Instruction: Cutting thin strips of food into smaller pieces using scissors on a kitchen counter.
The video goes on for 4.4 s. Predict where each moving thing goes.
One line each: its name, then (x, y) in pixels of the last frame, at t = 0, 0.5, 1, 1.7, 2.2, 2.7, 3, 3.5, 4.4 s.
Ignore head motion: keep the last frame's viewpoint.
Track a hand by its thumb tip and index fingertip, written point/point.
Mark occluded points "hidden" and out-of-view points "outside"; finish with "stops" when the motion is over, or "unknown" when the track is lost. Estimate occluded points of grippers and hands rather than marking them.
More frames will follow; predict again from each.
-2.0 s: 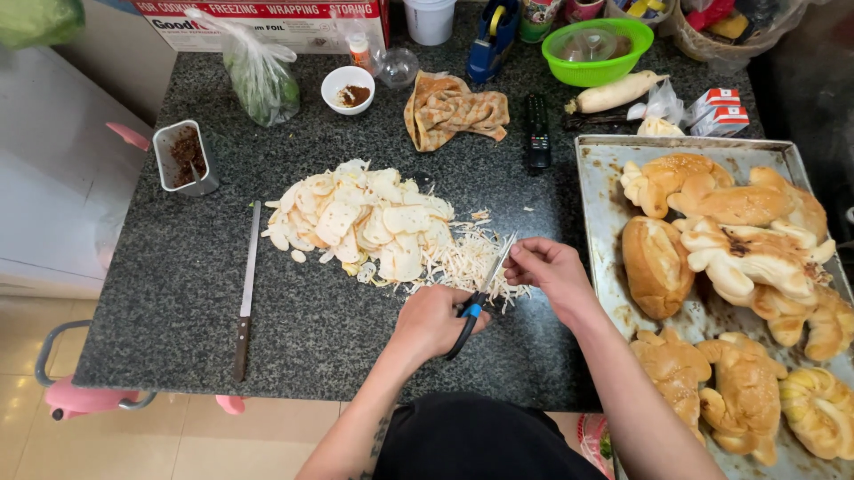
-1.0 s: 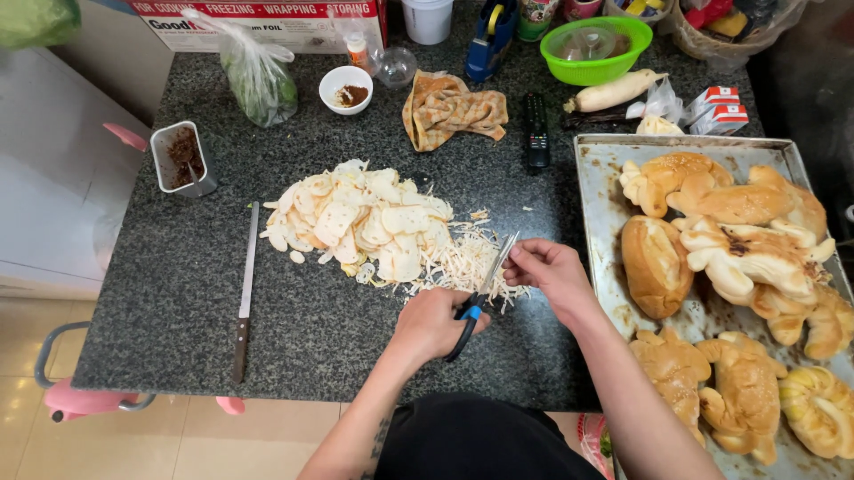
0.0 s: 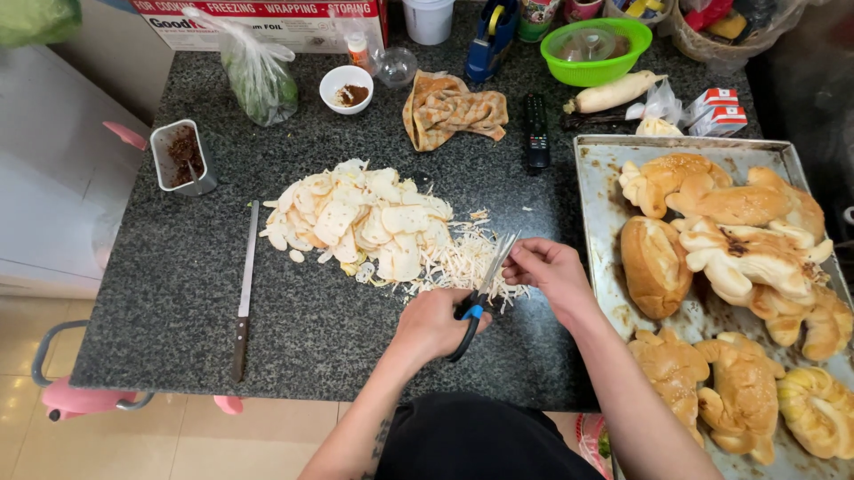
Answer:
black and blue handled scissors: (480, 295) (479, 296) (475, 290) (479, 294) (475, 287) (480, 295) (480, 296) (441, 313) (404, 319)
narrow white food sliver: (511, 247) (511, 247) (511, 244) (510, 245) (512, 244) (510, 244) (511, 245) (525, 250) (536, 266)
left hand: (487, 321)/(476, 319) (485, 321)/(476, 319) (486, 311)/(475, 307) (485, 319)/(476, 317) (483, 312)/(474, 314) (486, 318)/(476, 318) (484, 319)/(478, 320) (431, 340)/(428, 315) (375, 327)/(375, 332)
right hand: (512, 250)/(508, 249) (511, 251)/(508, 251) (512, 247)/(509, 249) (510, 249)/(507, 249) (513, 249)/(509, 250) (511, 250)/(506, 251) (510, 252)/(507, 252) (526, 250)/(525, 252) (541, 247)/(536, 245)

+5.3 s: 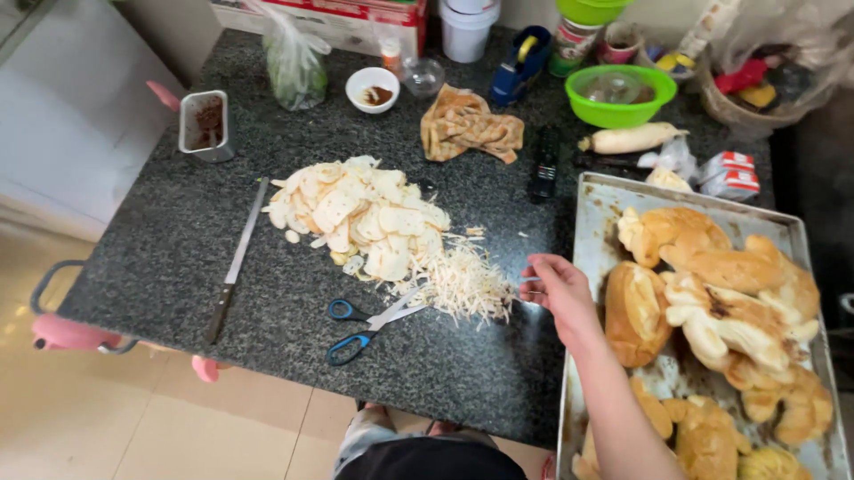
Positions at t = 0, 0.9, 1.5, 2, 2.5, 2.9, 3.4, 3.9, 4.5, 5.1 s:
black and blue handled scissors: (375, 323) (375, 323) (373, 350) (341, 342) (313, 313) (326, 272) (353, 303) (397, 285) (431, 275) (432, 284)
small stack of white food slices: (402, 221) (402, 221) (414, 240) (467, 214) (476, 222) (465, 227) (481, 246) (481, 246) (481, 247) (502, 239)
left hand: (339, 261)/(342, 255) (388, 338)/(398, 340) (363, 368)/(387, 341) (330, 373)/(341, 331) (311, 347)/(312, 311) (363, 307)/(357, 284) (361, 334)/(354, 340) (412, 325)/(408, 297) (453, 322)/(447, 322) (456, 329)/(454, 332)
right hand: (537, 261)/(532, 260) (478, 250)/(477, 243) (446, 262)/(451, 235) (496, 233)/(502, 227) (508, 240)/(512, 239) (502, 254)/(495, 241) (522, 260)/(526, 255) (507, 258)/(508, 256) (490, 275)/(494, 280) (510, 260)/(510, 259)

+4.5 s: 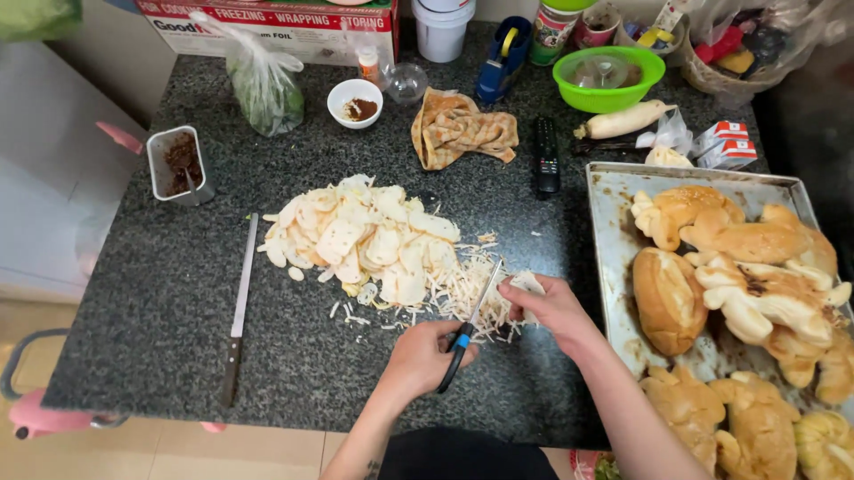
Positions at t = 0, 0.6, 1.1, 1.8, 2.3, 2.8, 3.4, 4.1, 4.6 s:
black and blue handled scissors: (468, 325) (469, 336) (482, 322) (484, 330) (486, 332) (485, 325) (482, 326) (488, 330) (482, 325)
small stack of white food slices: (526, 289) (543, 276) (529, 285) (544, 286) (537, 280) (532, 290) (543, 288) (533, 292) (544, 291)
left hand: (474, 352)/(466, 352) (478, 360)/(474, 361) (496, 349)/(490, 346) (498, 358)/(494, 346) (496, 359)/(488, 351) (493, 358)/(484, 344) (491, 353)/(482, 326) (490, 359)/(485, 347) (489, 353)/(483, 328)
right hand: (500, 291)/(504, 295) (518, 272)/(516, 270) (501, 283)/(504, 276) (523, 264)/(528, 271) (522, 272)/(525, 273) (509, 285)/(512, 286) (524, 281)/(527, 282) (513, 288)/(516, 286) (523, 286)/(526, 286)

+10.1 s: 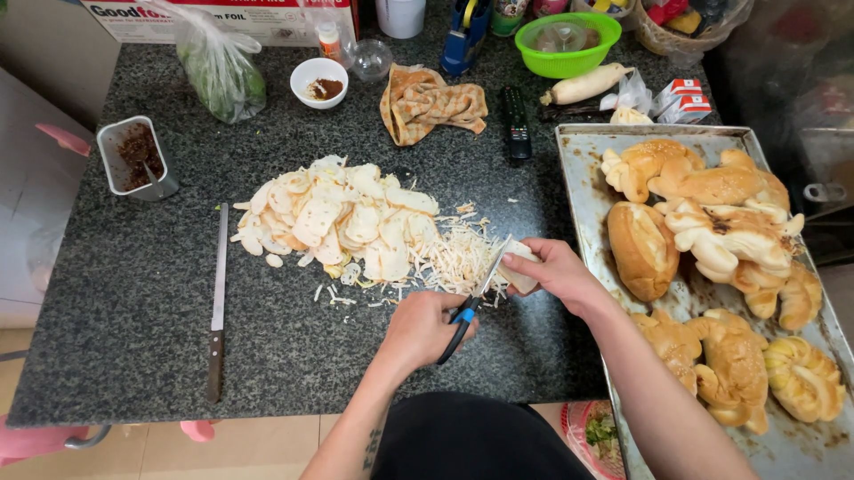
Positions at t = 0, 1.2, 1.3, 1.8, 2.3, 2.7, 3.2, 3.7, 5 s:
left hand: (474, 327)/(477, 315) (474, 330)/(469, 325) (475, 330)/(473, 322) (477, 325)/(466, 300) (474, 329)/(472, 312) (476, 330)/(476, 323) (480, 330)/(470, 302) (476, 332)/(471, 321) (477, 331)/(471, 311)

